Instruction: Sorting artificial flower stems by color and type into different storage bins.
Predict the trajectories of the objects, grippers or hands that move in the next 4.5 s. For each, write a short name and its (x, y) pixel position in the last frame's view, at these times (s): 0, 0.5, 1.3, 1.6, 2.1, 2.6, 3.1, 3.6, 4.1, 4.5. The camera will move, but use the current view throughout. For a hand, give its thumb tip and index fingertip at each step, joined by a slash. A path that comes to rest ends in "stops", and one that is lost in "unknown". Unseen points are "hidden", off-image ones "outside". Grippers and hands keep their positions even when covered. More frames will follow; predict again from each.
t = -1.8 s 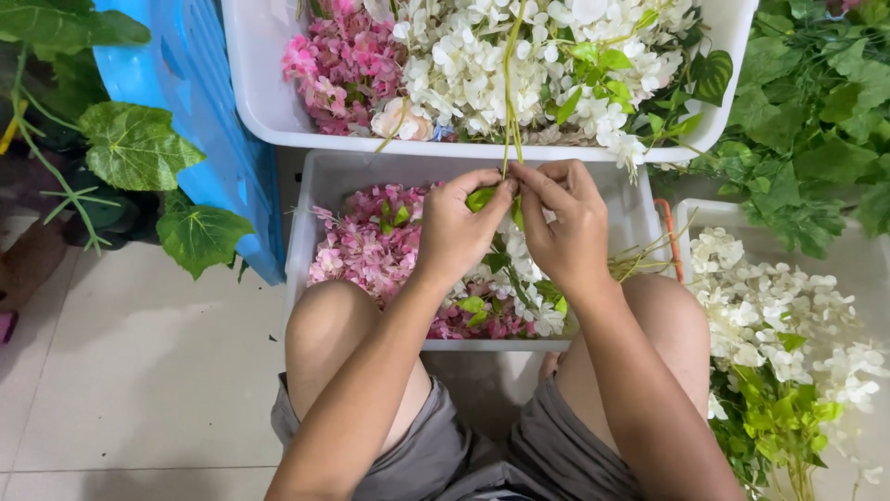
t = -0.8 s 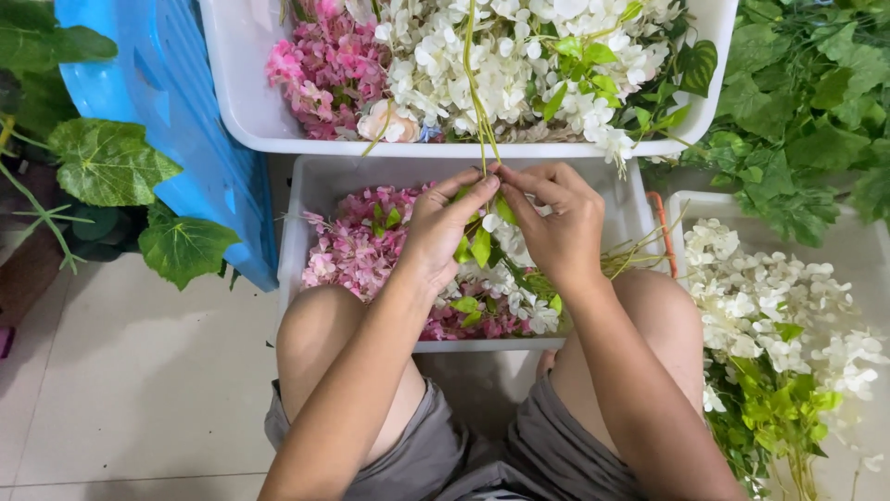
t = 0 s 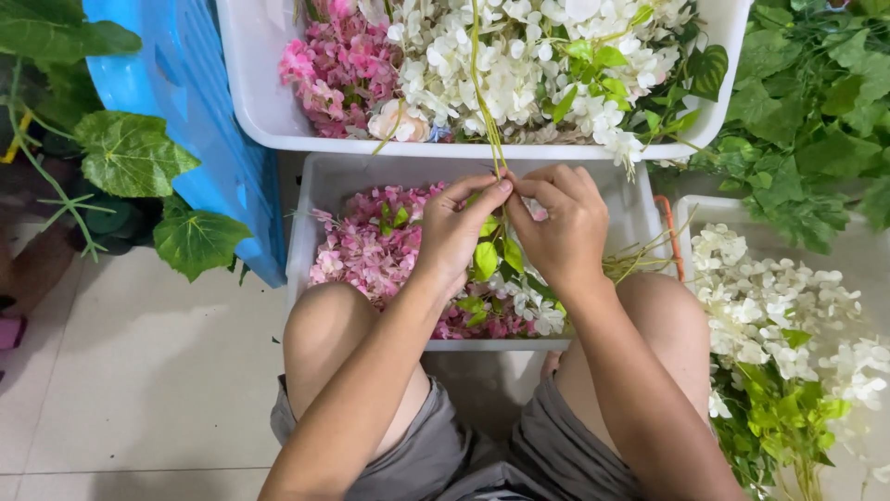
left hand: (511, 189)/(505, 184) (510, 192)/(506, 184) (496, 181)/(508, 165) (510, 187)/(512, 174) (494, 178)/(501, 177) (520, 182)/(523, 181) (519, 193)/(512, 180) (505, 189)/(503, 185) (509, 202)/(502, 192) (501, 198)/(499, 190)
right hand: (514, 182)/(512, 186) (519, 186)/(518, 186) (513, 180)/(512, 178) (520, 181)/(515, 175) (508, 181)/(503, 172) (530, 181)/(534, 169) (521, 186)/(513, 180) (514, 184)/(528, 181) (515, 195)/(520, 194) (506, 198)/(504, 199)

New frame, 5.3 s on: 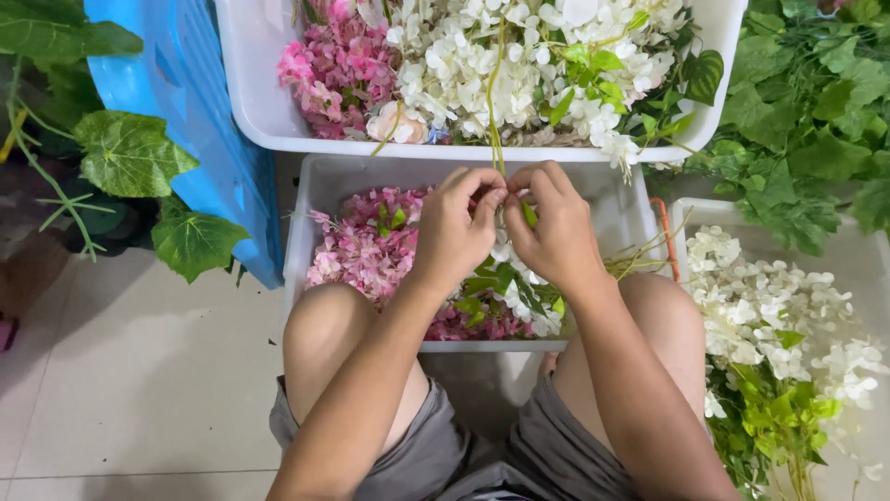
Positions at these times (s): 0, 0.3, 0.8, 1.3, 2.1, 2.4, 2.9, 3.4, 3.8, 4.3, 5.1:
left hand: (499, 191)/(505, 189) (482, 191)/(488, 191) (481, 197)/(488, 197) (468, 185)/(478, 185) (491, 183)/(493, 190) (507, 183)/(508, 179) (514, 196)/(504, 171) (510, 201)/(504, 197) (501, 186)/(499, 192) (491, 194)/(491, 202) (488, 202)/(488, 213)
right hand: (514, 195)/(509, 190) (505, 192)/(502, 186) (494, 193)/(488, 186) (507, 190)/(509, 191) (505, 192)/(510, 189) (524, 183)/(517, 169) (512, 196)/(511, 189) (516, 197)/(518, 191) (518, 193)/(516, 187) (510, 204)/(511, 191) (505, 199)/(500, 195)

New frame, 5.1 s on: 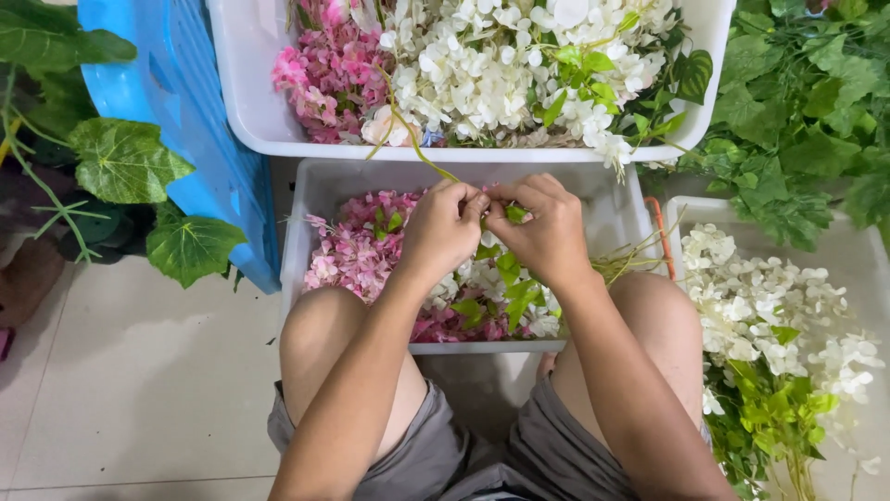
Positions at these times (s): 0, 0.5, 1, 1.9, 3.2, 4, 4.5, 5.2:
tied bunch of white wisteria stems: (499, 237) (501, 235) (499, 234) (499, 236) (507, 233) (502, 232) (498, 231) (506, 219)
left hand: (482, 203)/(482, 213) (491, 197)/(480, 202) (472, 190)/(482, 199) (490, 196)/(489, 205) (493, 191)/(490, 197) (487, 189)/(482, 198) (487, 190)/(484, 201) (495, 177)/(482, 175)
right hand: (498, 199)/(494, 196) (503, 206)/(500, 208) (496, 191)/(495, 187) (503, 196)/(505, 199) (503, 199)/(506, 193) (501, 199)/(507, 198) (494, 200)/(490, 186) (532, 176)/(524, 173)

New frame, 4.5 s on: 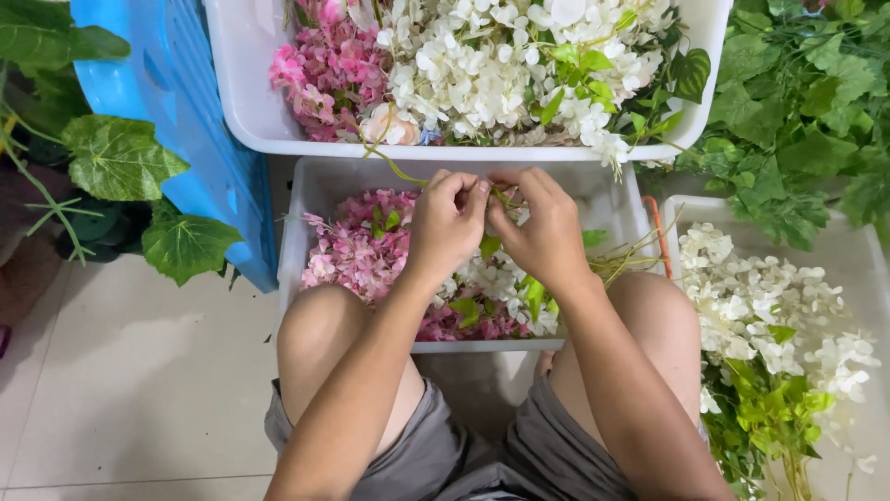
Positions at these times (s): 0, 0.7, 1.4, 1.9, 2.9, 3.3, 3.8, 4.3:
tied bunch of white wisteria stems: (496, 231) (505, 218) (511, 231) (501, 221) (474, 220) (491, 216) (545, 206) (514, 214)
left hand: (486, 190)/(482, 200) (494, 177)/(481, 174) (504, 210)/(516, 209) (501, 224)/(499, 234) (501, 214)/(514, 216) (486, 161)/(492, 160) (544, 240)/(523, 258) (501, 196)/(511, 229)
right hand: (492, 200)/(489, 185) (530, 175)/(523, 173) (543, 168)/(543, 149) (519, 184)/(520, 178) (585, 151)/(546, 155) (483, 235)/(486, 253) (531, 186)/(534, 208) (514, 198)/(516, 208)

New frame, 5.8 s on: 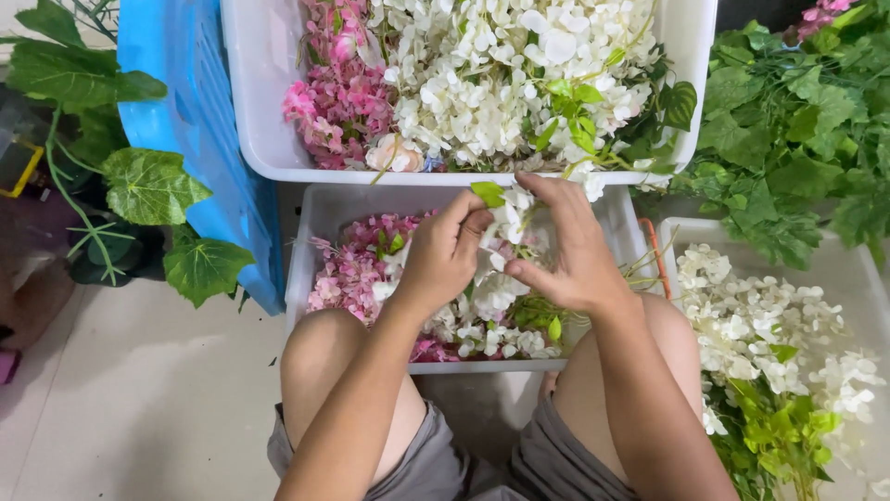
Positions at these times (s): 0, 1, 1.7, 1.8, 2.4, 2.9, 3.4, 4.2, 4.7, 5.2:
tied bunch of white wisteria stems: (509, 223) (505, 236) (700, 238) (746, 251) outside outside outside (828, 412) (806, 422) (804, 421)
left hand: (487, 210)/(487, 226) (486, 247)/(508, 199) (711, 244)/(773, 212) (764, 254)/(831, 228) outside outside outside (770, 324)/(806, 305) (779, 351)/(799, 326) (799, 387)/(809, 342)
right hand: (504, 274)/(521, 173) (519, 236)/(527, 221) (776, 260)/(785, 249) (835, 276)/(846, 268) outside outside outside outside outside (889, 497)/outside

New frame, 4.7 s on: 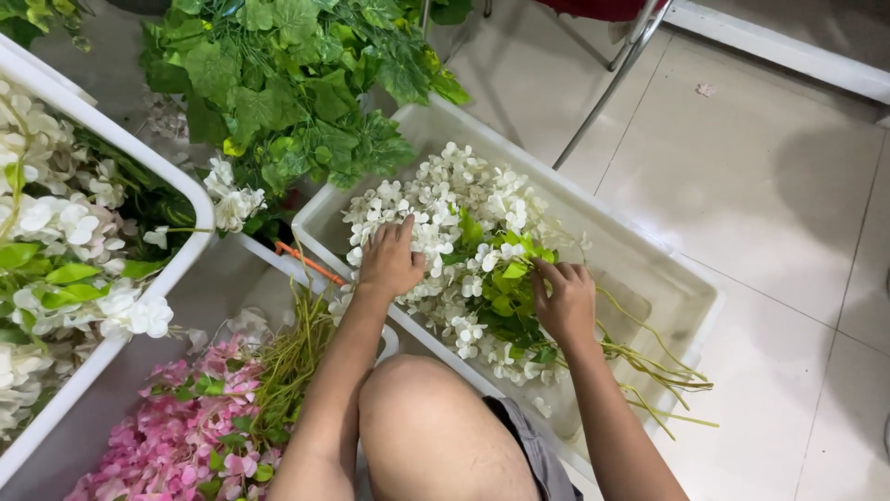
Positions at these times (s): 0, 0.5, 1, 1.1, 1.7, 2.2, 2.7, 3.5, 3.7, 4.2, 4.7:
tied bunch of white wisteria stems: (487, 259) (487, 258) (489, 272) (489, 270) (391, 260) stops
white wisteria stem with lime leaves: (33, 276) (33, 276) (33, 276) (33, 276) (33, 276) (33, 276) (33, 276) (33, 276) (33, 276) outside outside
left hand: (414, 250)/(409, 217) (443, 264)/(423, 223) (447, 266)/(430, 235) (454, 267)/(440, 227) (461, 251)/(447, 210) (280, 256)/(237, 205) outside outside outside outside outside
right hand: (537, 271)/(534, 260) (540, 271)/(542, 256) (548, 288)/(550, 283) (548, 290)/(555, 275) (494, 260)/(527, 229) (293, 260)/(303, 202) outside outside outside outside outside

